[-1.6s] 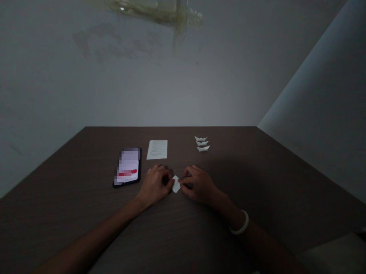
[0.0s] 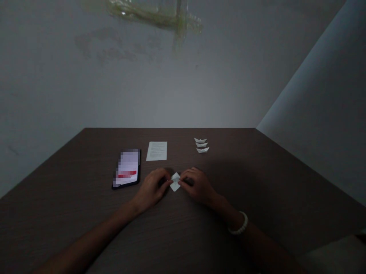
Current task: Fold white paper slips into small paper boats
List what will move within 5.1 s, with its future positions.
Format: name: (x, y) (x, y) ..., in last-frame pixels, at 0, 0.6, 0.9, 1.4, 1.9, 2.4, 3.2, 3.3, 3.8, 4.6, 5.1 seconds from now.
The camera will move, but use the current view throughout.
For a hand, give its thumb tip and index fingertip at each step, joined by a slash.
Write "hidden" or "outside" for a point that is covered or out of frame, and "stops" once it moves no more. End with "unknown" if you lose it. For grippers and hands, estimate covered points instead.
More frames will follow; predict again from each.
left hand: (172, 181)/(170, 182) (171, 182)/(174, 182) (170, 183)/(171, 186) (171, 184)/(173, 186) (174, 187)/(172, 189) (174, 185)/(177, 177) (173, 187)/(175, 189) (177, 195)/(179, 187) (177, 194)/(177, 193) (177, 193)/(176, 198) (177, 193)/(176, 197)
right hand: (179, 183)/(180, 183) (181, 182)/(179, 183) (180, 182)/(179, 184) (182, 183)/(181, 185) (182, 187)/(180, 186) (179, 186)/(179, 178) (181, 185)/(182, 186) (181, 185)/(182, 187) (184, 185)/(181, 187) (186, 189)/(178, 189) (186, 188)/(181, 188)

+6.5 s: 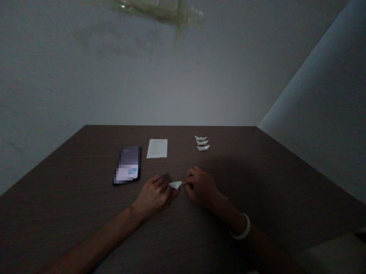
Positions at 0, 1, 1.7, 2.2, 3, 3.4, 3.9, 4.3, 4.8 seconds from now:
left hand: (179, 190)/(169, 193) (172, 183)/(175, 183) (174, 185)/(179, 177) (175, 185)/(179, 180) (171, 183)/(177, 176) (173, 180)/(177, 181) (171, 183)/(177, 181) (170, 181)/(166, 173) (167, 181)/(160, 171)
right hand: (187, 183)/(183, 185) (181, 187)/(181, 183) (181, 182)/(181, 183) (179, 187)/(180, 186) (180, 182)/(179, 185) (177, 183)/(179, 186) (179, 183)/(176, 180) (180, 181)/(181, 183) (179, 181)/(181, 184)

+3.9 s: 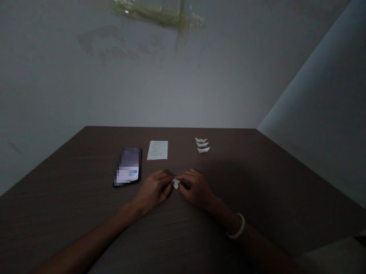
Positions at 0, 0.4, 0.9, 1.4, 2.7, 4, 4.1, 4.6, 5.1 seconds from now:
left hand: (172, 184)/(177, 182) (170, 182)/(166, 175) (167, 182)/(160, 172) (167, 182)/(161, 172) (154, 171)/(147, 158) (155, 175)/(151, 163) (155, 176)/(152, 164) (155, 175)/(149, 163) (173, 192)/(173, 182)
right hand: (180, 184)/(176, 181) (180, 182)/(181, 184) stops

